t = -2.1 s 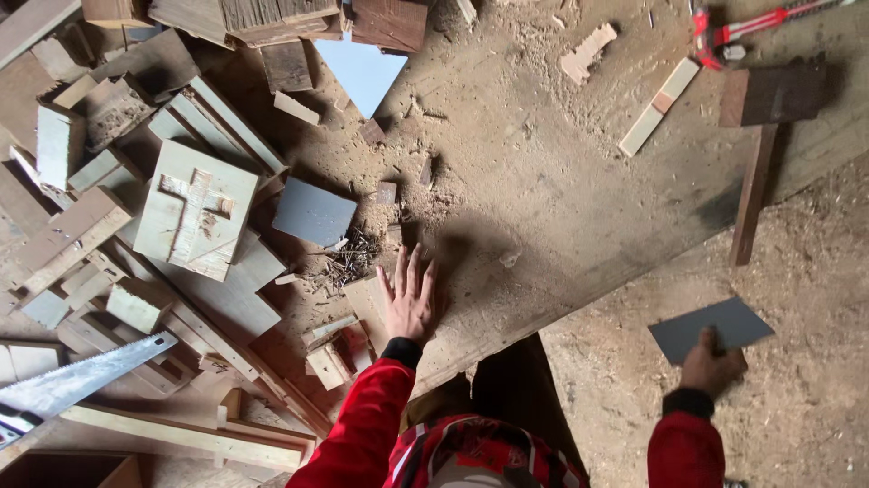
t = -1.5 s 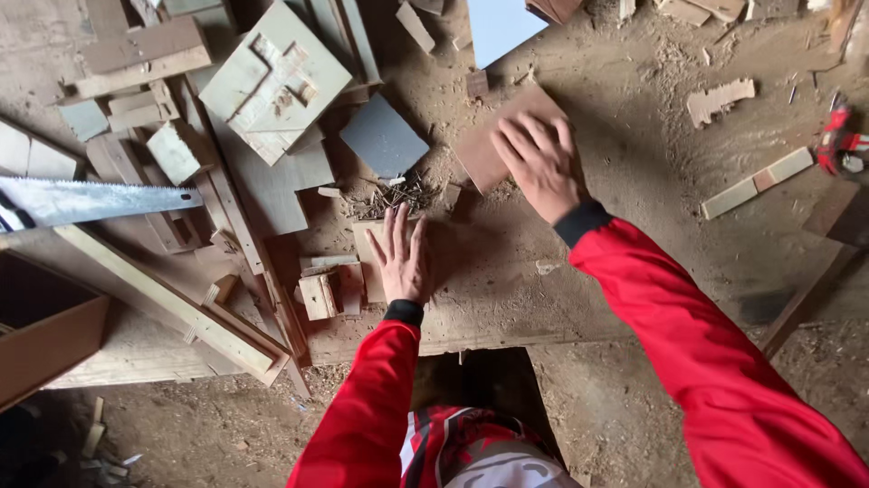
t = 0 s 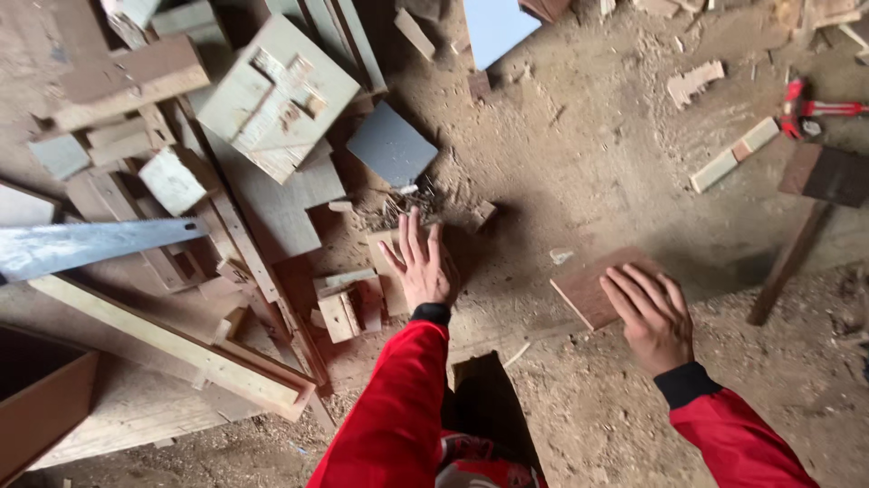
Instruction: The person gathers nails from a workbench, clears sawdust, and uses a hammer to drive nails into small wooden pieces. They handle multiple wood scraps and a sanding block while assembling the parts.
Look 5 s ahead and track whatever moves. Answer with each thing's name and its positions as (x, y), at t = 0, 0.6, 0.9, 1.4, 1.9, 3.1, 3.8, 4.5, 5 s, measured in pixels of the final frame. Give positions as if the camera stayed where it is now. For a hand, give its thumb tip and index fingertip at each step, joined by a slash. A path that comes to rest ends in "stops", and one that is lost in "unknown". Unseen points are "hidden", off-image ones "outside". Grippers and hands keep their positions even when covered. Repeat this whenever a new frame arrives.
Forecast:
thin panel, blue-gray on one side and brown on the other: (607, 287) (619, 390) (568, 200) (548, 206) (605, 87) (645, 123) (666, 241) (707, 378) (581, 94)
left hand: (439, 248)/(437, 218) (439, 247)/(436, 232) (438, 250)/(437, 231) (426, 265)/(447, 204) (451, 234)/(432, 201) (474, 236)/(455, 207) (481, 229)/(466, 201) (466, 237)/(458, 203) (479, 230)/(462, 202)
right hand: (638, 299)/(608, 276) (635, 393)/(603, 369) (601, 209)/(585, 183) (575, 220)/(554, 192) (643, 92)/(629, 73) (667, 146)/(654, 120) (686, 256)/(680, 231) (712, 373)/(698, 348) (595, 107)/(598, 76)

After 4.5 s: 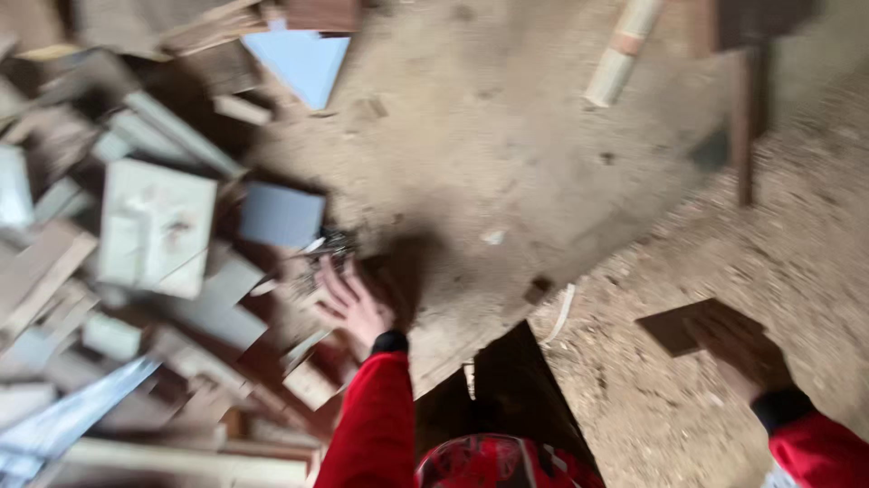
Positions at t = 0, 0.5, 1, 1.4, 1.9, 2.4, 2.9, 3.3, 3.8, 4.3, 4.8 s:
thin panel, blue-gray on one side and brown on the other: (698, 327) (425, 85) (682, 350) (470, 100) (555, 274) (505, 103) (593, 272) (550, 175) (513, 237) (592, 207) (565, 173)
pale stepped wooden block: (350, 298) (350, 298) (350, 298) (350, 298) (350, 298) (350, 298) (350, 298) (350, 298) (350, 298) (350, 298) (395, 273)
left hand: (372, 270)/(346, 244) (372, 264)/(340, 246) (373, 257)/(339, 241) (379, 264)/(347, 248) (367, 257)/(335, 240) (364, 267)/(327, 249) (365, 264)/(327, 246) (365, 264)/(330, 246) (356, 267)/(321, 249) (404, 301)/(332, 303) (450, 300)/(396, 290)
right hand: (704, 318)/(679, 295) (443, 92)/(424, 63) (685, 341)/(660, 328) (507, 121)/(469, 104) (569, 286)/(537, 272) (522, 134)/(498, 113) (615, 285)/(583, 273) (591, 179)/(542, 170) (517, 262)/(482, 251) (615, 222)/(618, 194) (607, 170)/(617, 139)

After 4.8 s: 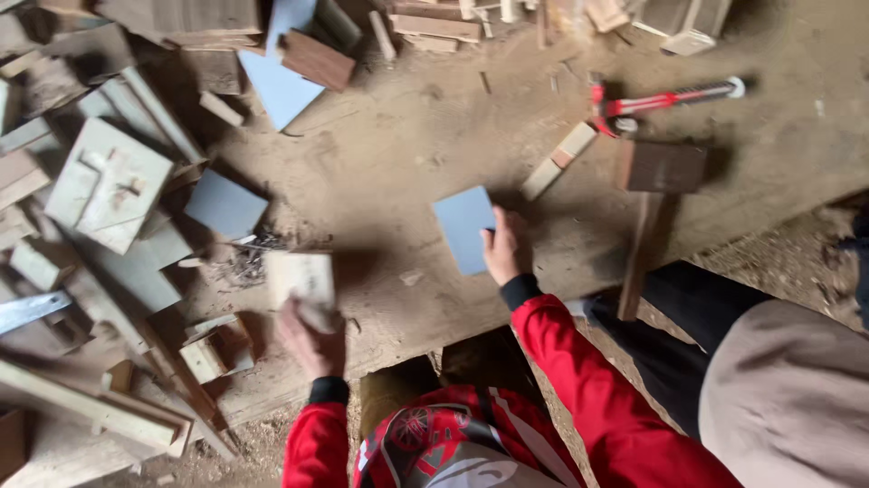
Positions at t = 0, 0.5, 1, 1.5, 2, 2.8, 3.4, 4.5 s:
thin panel, blue-gray on one side and brown on the other: (467, 229) (517, 227) (488, 222) stops
pale stepped wooden block: (301, 283) (422, 231) (403, 225) stops
dark wooden mallet: (656, 190) (656, 190) (656, 190) (656, 190) (656, 190) (670, 184) (526, 201) (467, 181)
small metal nail: hidden hidden hidden hidden hidden (398, 255) (393, 232) (394, 239)
left hand: (336, 313)/(287, 293) (405, 265)/(418, 227) (231, 301)/(214, 294) (244, 268)/(232, 251) (241, 249)/(241, 248) (396, 242)/(395, 232) (391, 231)/(392, 234) (396, 247)/(394, 237)
right hand: (486, 233)/(496, 210) (521, 228)/(534, 202) (408, 244)/(405, 225) (417, 239)/(419, 234) (531, 229)/(538, 218) (647, 210)/(679, 195) (510, 235)/(525, 209) (467, 218)/(481, 200)

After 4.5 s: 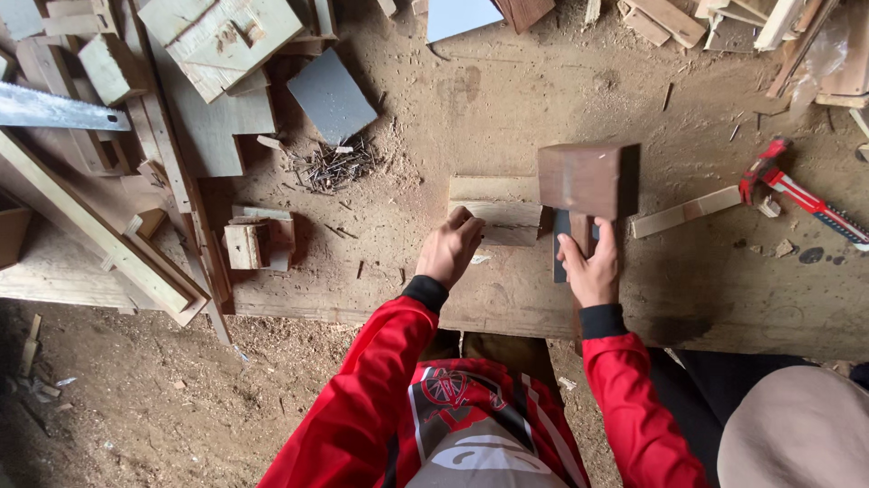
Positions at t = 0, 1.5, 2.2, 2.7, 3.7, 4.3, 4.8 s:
dark wooden mallet: (584, 202) (612, 170) stops
red claw hammer: (804, 199) (804, 199) (751, 208) (635, 252) (529, 265) (514, 272) (551, 366)
small metal nail: (481, 226) (653, 206) (743, 192) (533, 209) (495, 218) stops
left hand: (479, 235)/(481, 225) (659, 211)/(666, 203) (751, 193)/(754, 190) (535, 213)/(543, 206) (487, 226)/(496, 213) (493, 227)/(499, 209) (494, 225)/(499, 213)
right hand: (563, 238)/(583, 224) (711, 209)/(733, 189) (744, 211)/(761, 186) (627, 267)/(636, 244) (513, 278)/(515, 299) (501, 281)/(499, 299) (523, 329)/(521, 330)

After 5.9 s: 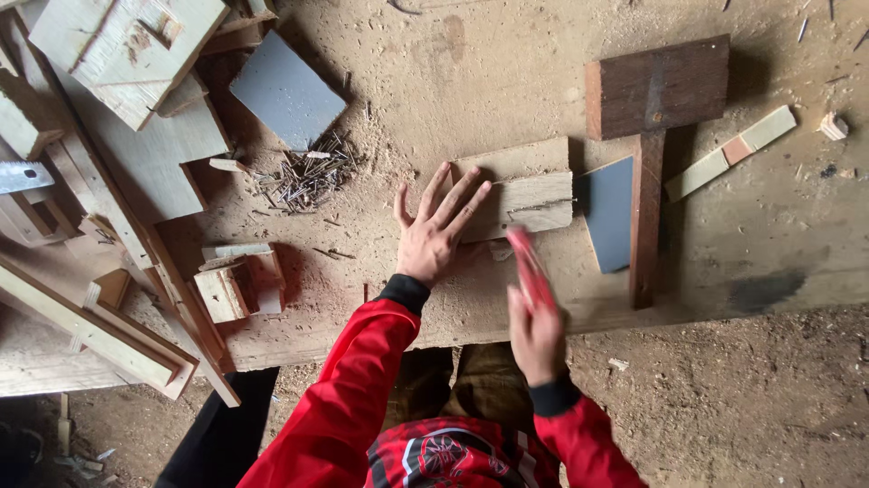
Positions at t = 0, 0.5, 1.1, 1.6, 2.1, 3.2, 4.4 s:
red claw hammer: (534, 279) (540, 271) (572, 273) (550, 270) (548, 282) (569, 302) (536, 260)
left hand: (457, 221)/(487, 183) (489, 246)/(480, 179) (501, 240)/(505, 200) (499, 224)/(510, 212) (484, 221)/(508, 195) (492, 237)/(490, 181) (507, 234)/(521, 190)
right hand: (510, 291)/(511, 305) (520, 291)/(520, 314) (546, 282)/(544, 294) (534, 285)/(538, 297) (527, 289)/(535, 311) (536, 301)/(535, 295) (521, 277)/(530, 296)

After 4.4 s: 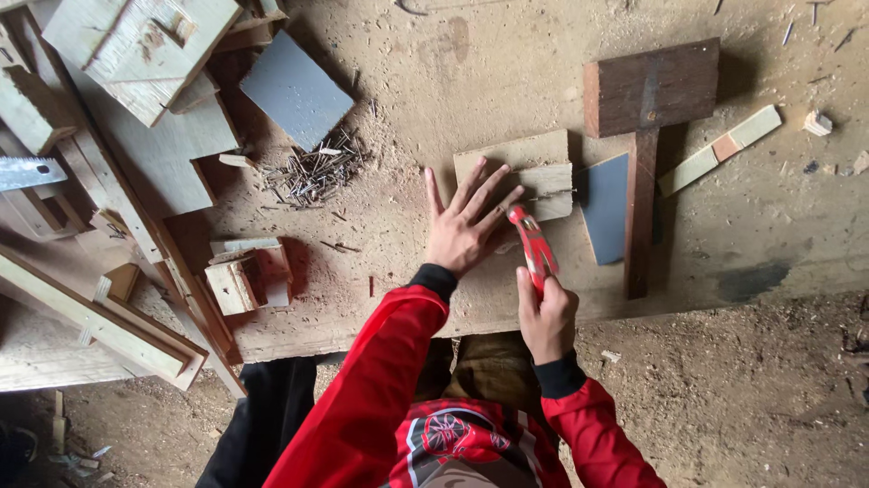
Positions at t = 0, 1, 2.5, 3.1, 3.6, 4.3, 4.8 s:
red claw hammer: (536, 258) (564, 303) (526, 260) (500, 320) (571, 257) (561, 257) (530, 249)
left hand: (508, 232)/(522, 189) (512, 239)/(507, 176) (487, 238)/(474, 172) (490, 238)/(471, 174) stops
right hand: (522, 274)/(531, 292) (534, 299)/(536, 299) (522, 281)/(530, 293) (514, 330)/(524, 333) (548, 273)/(557, 257) (546, 276)/(554, 264) (528, 276)/(538, 273)

